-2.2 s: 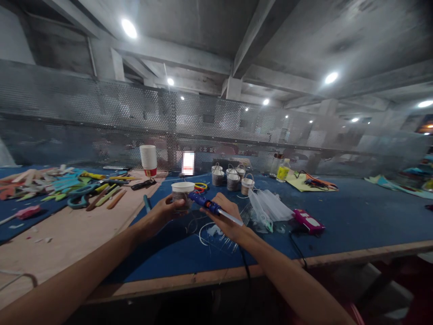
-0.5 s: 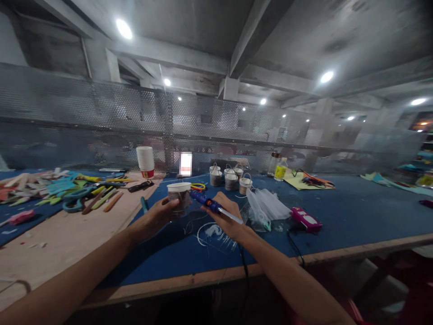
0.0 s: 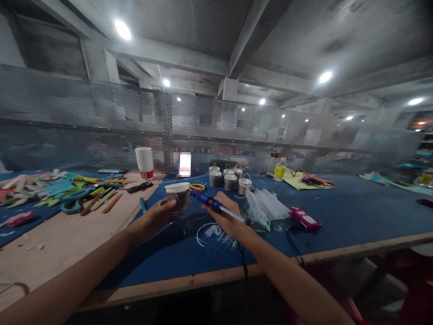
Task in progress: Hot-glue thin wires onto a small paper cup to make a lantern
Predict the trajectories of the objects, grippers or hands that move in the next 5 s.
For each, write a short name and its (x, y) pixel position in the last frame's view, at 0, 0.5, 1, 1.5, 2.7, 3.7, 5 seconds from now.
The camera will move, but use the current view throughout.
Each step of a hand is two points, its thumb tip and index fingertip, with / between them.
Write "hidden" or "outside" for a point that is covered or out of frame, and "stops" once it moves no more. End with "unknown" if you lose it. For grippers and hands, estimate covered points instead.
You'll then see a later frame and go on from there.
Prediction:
blue hot glue gun: (210, 202) (210, 203) (210, 204) (213, 201) (233, 211) stops
left hand: (179, 200)/(187, 197) (177, 200)/(187, 197) (177, 200)/(187, 197) (174, 201)/(186, 196) (179, 201)/(185, 193) (180, 202)/(188, 198) (185, 209)/(194, 198)
right hand: (205, 207)/(213, 212) (206, 206)/(214, 212) (205, 208)/(212, 212) (206, 205)/(215, 210) (178, 212)/(185, 199) (194, 191)/(197, 195) (193, 194)/(196, 198)

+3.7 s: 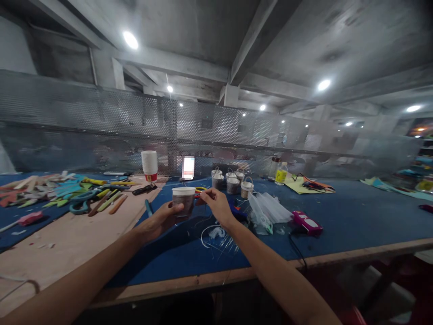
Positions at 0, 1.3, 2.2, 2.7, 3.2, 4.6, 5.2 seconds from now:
right hand: (200, 192)/(201, 196) (198, 195)/(201, 199) (199, 194)/(201, 198) (200, 195)/(201, 198) (199, 198)/(200, 200) (197, 196)/(198, 201) (195, 200)/(195, 207)

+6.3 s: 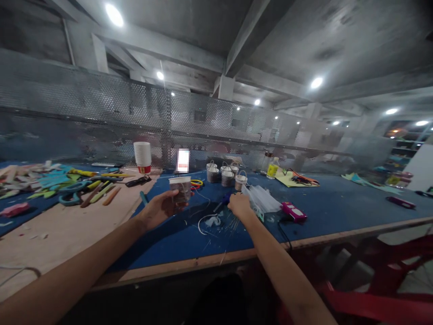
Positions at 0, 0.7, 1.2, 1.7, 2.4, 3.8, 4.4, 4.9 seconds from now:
blue hot glue gun: (229, 200) (212, 176) (203, 179) (203, 181) (204, 183) (208, 181) stops
right hand: (231, 204)/(233, 200) (208, 184)/(208, 185) (196, 193)/(198, 196) (197, 194)/(197, 196) (197, 196)/(198, 194) (200, 195)/(201, 191) stops

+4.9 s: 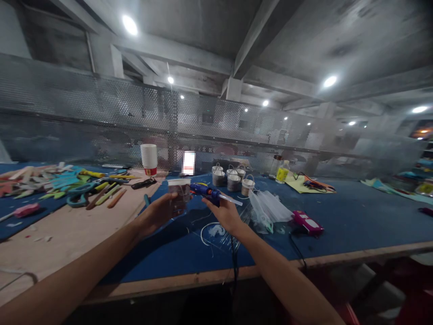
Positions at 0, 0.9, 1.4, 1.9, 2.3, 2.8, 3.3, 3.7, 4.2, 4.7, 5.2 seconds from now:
blue hot glue gun: (209, 193) (210, 193) (210, 192) (224, 198) (236, 211) stops
right hand: (203, 200)/(205, 194) (204, 199)/(206, 193) (205, 198)/(206, 193) (228, 204)/(229, 196) (224, 204)/(225, 198) (190, 196)/(193, 196) (196, 190)/(199, 192) stops

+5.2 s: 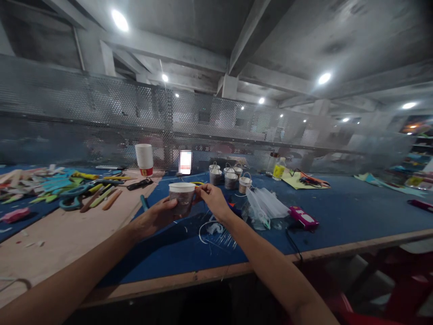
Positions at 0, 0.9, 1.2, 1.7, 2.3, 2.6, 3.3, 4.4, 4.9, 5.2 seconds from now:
small brown paper cup with white rim: (182, 197) (184, 196) (186, 196) (183, 197) (182, 196) (183, 197) (183, 196) (180, 195) (176, 191) (176, 191)
blue hot glue gun: (234, 209) (234, 209) (234, 209) (234, 209) (234, 209) (234, 209) (234, 209) (234, 209) (234, 209) (226, 203)
left hand: (179, 200)/(192, 192) (181, 197)/(191, 193) (181, 195)/(192, 193) (186, 199)/(192, 195) (183, 197)/(192, 193) (182, 195)/(192, 193) (186, 198)/(194, 194) (183, 196)/(189, 193) (176, 191)/(180, 193) (175, 191)/(173, 198)
right hand: (193, 187)/(197, 192) (195, 186)/(198, 190) (197, 185)/(200, 189) (193, 189)/(196, 192) (197, 184)/(196, 190) (189, 193)/(196, 192) (193, 191)/(196, 193) (186, 198)/(186, 201) (213, 198)/(215, 193) (226, 209)/(231, 202)

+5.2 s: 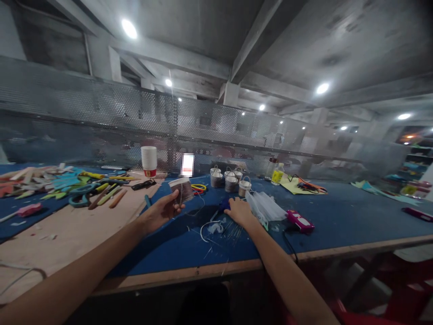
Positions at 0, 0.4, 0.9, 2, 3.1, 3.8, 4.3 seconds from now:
blue hot glue gun: (227, 205) (229, 190) (211, 192) hidden (211, 196) stops
left hand: (179, 192)/(177, 198) (179, 192)/(182, 192) (181, 193)/(187, 192) stops
right hand: (226, 211)/(231, 205) (226, 195)/(228, 196) (202, 199)/(204, 204) unknown

